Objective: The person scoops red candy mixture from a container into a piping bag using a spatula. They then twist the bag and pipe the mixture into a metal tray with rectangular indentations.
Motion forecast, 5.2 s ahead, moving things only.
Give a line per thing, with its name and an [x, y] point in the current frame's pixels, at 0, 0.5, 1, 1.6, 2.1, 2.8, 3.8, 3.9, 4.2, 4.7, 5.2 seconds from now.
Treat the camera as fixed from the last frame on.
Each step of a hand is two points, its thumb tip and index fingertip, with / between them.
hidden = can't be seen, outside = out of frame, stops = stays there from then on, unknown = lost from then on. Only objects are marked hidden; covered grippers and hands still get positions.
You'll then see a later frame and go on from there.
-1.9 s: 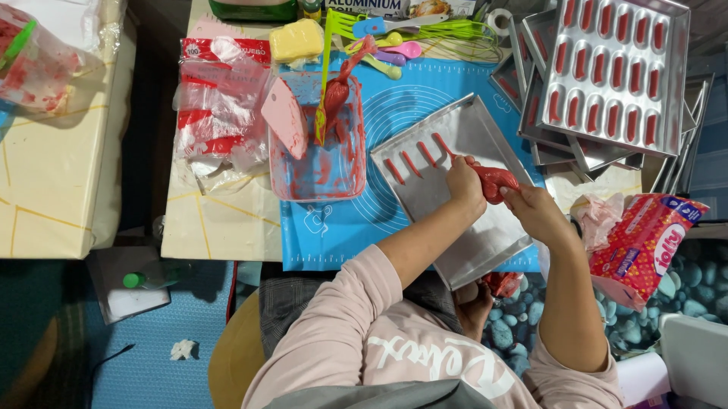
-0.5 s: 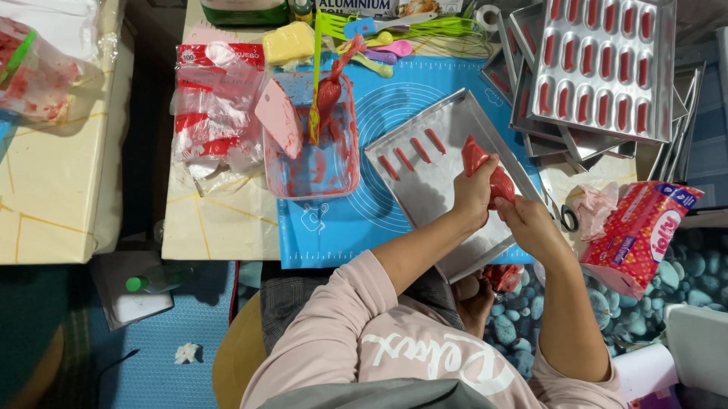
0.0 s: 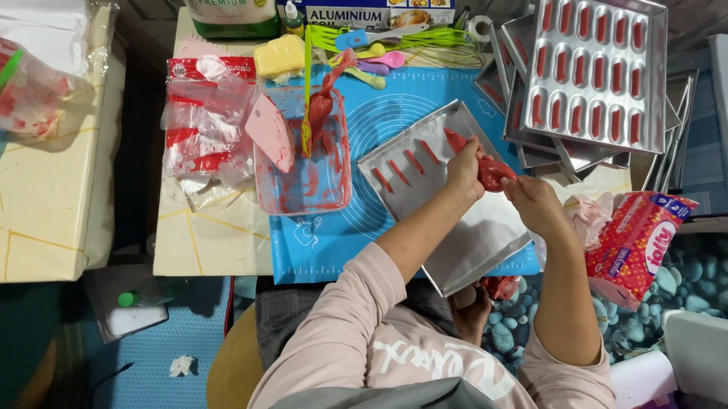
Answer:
red-filled piping bag: [486, 167] [482, 166] [482, 167] [488, 173] [493, 180] [497, 190] [497, 191] [497, 191] [502, 170] [495, 157] [497, 160]
left hand: [475, 137]/[479, 151] [464, 133]/[471, 152] [460, 135]/[468, 155] [466, 140]/[476, 158] [472, 148]/[482, 164] [476, 155]/[487, 170] [480, 161]/[484, 176] [487, 160]/[487, 177] [477, 132]/[491, 150] [467, 123]/[482, 139] [467, 126]/[482, 141]
right hand: [507, 182]/[511, 203] [502, 178]/[504, 197] [503, 178]/[504, 198] [508, 183]/[508, 202] [508, 191]/[513, 212] [510, 199]/[514, 219] [510, 201]/[513, 223] [512, 202]/[516, 225] [518, 181]/[517, 203] [510, 166]/[510, 186] [514, 168]/[511, 187]

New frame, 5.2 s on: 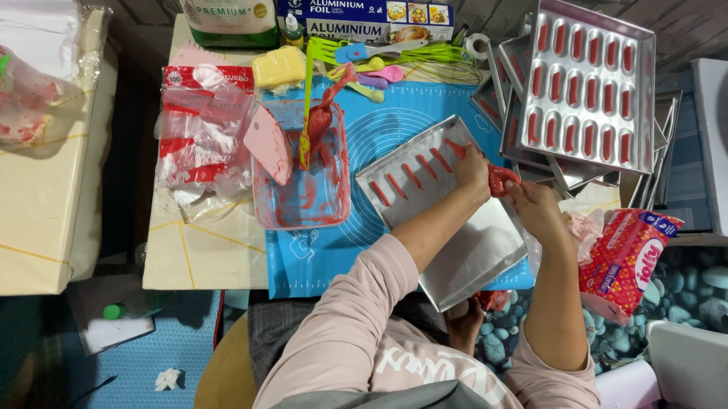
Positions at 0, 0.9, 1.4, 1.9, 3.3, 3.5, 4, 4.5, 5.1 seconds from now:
red-filled piping bag: [494, 176] [503, 186] [505, 192] [506, 194] [448, 255] [448, 256] [448, 257] [452, 265] [456, 275]
left hand: [465, 143]/[480, 158] [479, 155]/[493, 168] [480, 163]/[492, 176] [482, 163]/[492, 177] [421, 220]/[433, 232] [419, 221]/[431, 233] [421, 223]/[432, 235] [428, 232]/[437, 242] [434, 241]/[443, 253]
right hand: [510, 184]/[507, 203] [516, 198]/[515, 216] [517, 203]/[516, 222] [517, 204]/[516, 223] [471, 266]/[473, 288] [469, 265]/[472, 287] [468, 267]/[473, 289] [475, 275]/[478, 298] [480, 286]/[481, 308]

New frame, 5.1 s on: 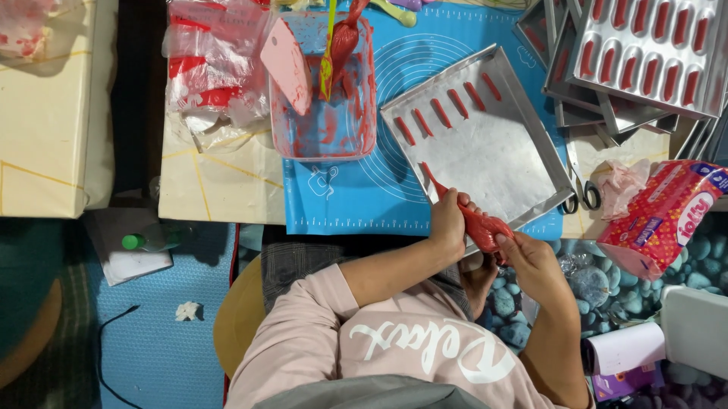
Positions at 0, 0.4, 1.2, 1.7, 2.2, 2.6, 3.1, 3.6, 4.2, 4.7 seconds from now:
red-filled piping bag: [478, 225] [480, 229] [480, 230] [490, 217] [485, 196] [485, 198] [489, 206] [490, 211] [492, 218] [493, 222]
left hand: [456, 190]/[465, 201] [460, 195]/[469, 207] [455, 198]/[468, 207] [462, 179]/[478, 189] [456, 161]/[470, 170] [457, 163]/[469, 171] [462, 170]/[473, 179] [464, 172]/[475, 182] [467, 179]/[478, 189] [468, 181]/[480, 194]
right hand: [502, 237]/[500, 259] [505, 242]/[503, 265] [507, 242]/[504, 266] [520, 231]/[520, 257] [510, 209]/[509, 234] [509, 211]/[509, 234] [513, 222]/[512, 245] [517, 228]/[514, 252] [520, 237]/[519, 262] [520, 242]/[521, 267]

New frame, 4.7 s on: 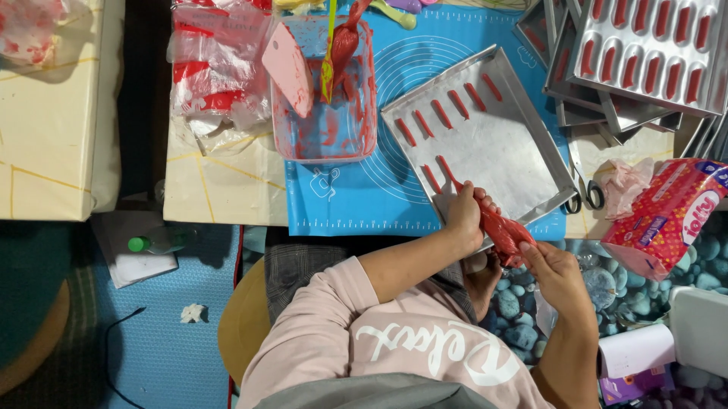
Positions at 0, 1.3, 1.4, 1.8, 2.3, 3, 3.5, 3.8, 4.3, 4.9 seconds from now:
red-filled piping bag: [495, 224] [511, 198] [510, 196] [507, 192] [504, 200] [480, 190] [480, 185] [479, 185] [482, 195] [487, 210]
flat square metal baking tray: [478, 148] [478, 148] [478, 148] [478, 148] [478, 148] [461, 135] stops
left hand: [469, 183]/[482, 195] [543, 201]/[529, 198] [534, 190]/[524, 197] [514, 165]/[517, 176] [495, 157]/[497, 179] [471, 140]/[473, 158] [468, 137]/[471, 153] [468, 139]/[470, 155] [469, 150]/[474, 166] [474, 163]/[478, 181]
right hand: [522, 244]/[523, 269] [535, 227]/[531, 258] [530, 224]/[526, 254] [531, 218]/[528, 246] [533, 218]/[528, 247] [501, 206]/[497, 234] [504, 197]/[499, 224] [504, 196]/[500, 224] [509, 206]/[507, 235] [513, 220]/[512, 251]

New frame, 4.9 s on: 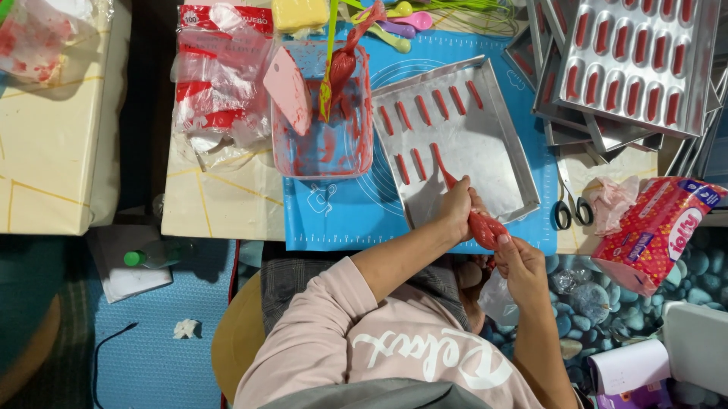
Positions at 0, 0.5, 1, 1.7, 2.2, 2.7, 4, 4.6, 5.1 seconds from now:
red-filled piping bag: [480, 223] [487, 226] [494, 191] [497, 200] [499, 217] [510, 219] [517, 198] [520, 209] [534, 184]
left hand: [467, 177]/[471, 195] [475, 177]/[477, 196] [472, 141]/[484, 158] [477, 154]/[488, 169] [480, 171]/[489, 185] [487, 171]/[498, 185] [487, 155]/[503, 162] [492, 169]/[505, 175] [502, 140]/[517, 148]
right hand: [505, 233]/[505, 263] [516, 237]/[515, 268] [520, 198]/[519, 225] [524, 207]/[520, 235] [528, 225]/[524, 251] [542, 229]/[539, 257] [547, 206]/[542, 231] [552, 217]/[546, 242] [564, 196]/[558, 224]

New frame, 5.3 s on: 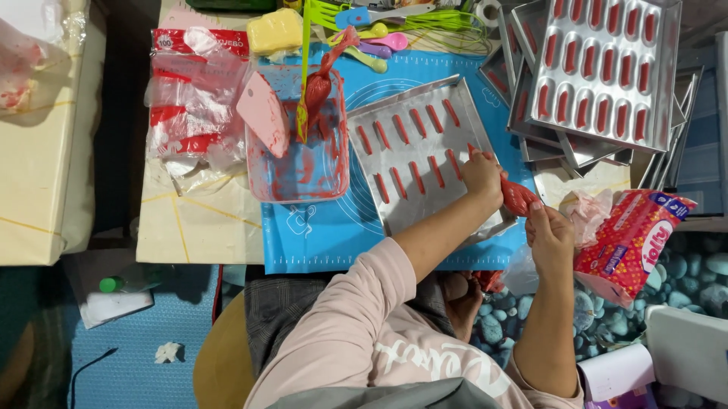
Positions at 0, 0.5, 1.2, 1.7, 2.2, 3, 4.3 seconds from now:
red-filled piping bag: [511, 193] [510, 195] [515, 209] [518, 219] [519, 223] [447, 235] [448, 269]
left hand: [475, 153]/[489, 158] [471, 155]/[487, 160] [477, 165]/[494, 171] [481, 174]/[498, 179] [483, 179]/[500, 185] [470, 222]/[469, 247] [440, 219]/[439, 239]
right hand: [539, 202]/[534, 226] [537, 203]/[532, 225] [545, 220]/[537, 245] [551, 231]/[547, 259] [553, 237]/[550, 265] [465, 279]/[463, 307] [481, 284]/[476, 317]

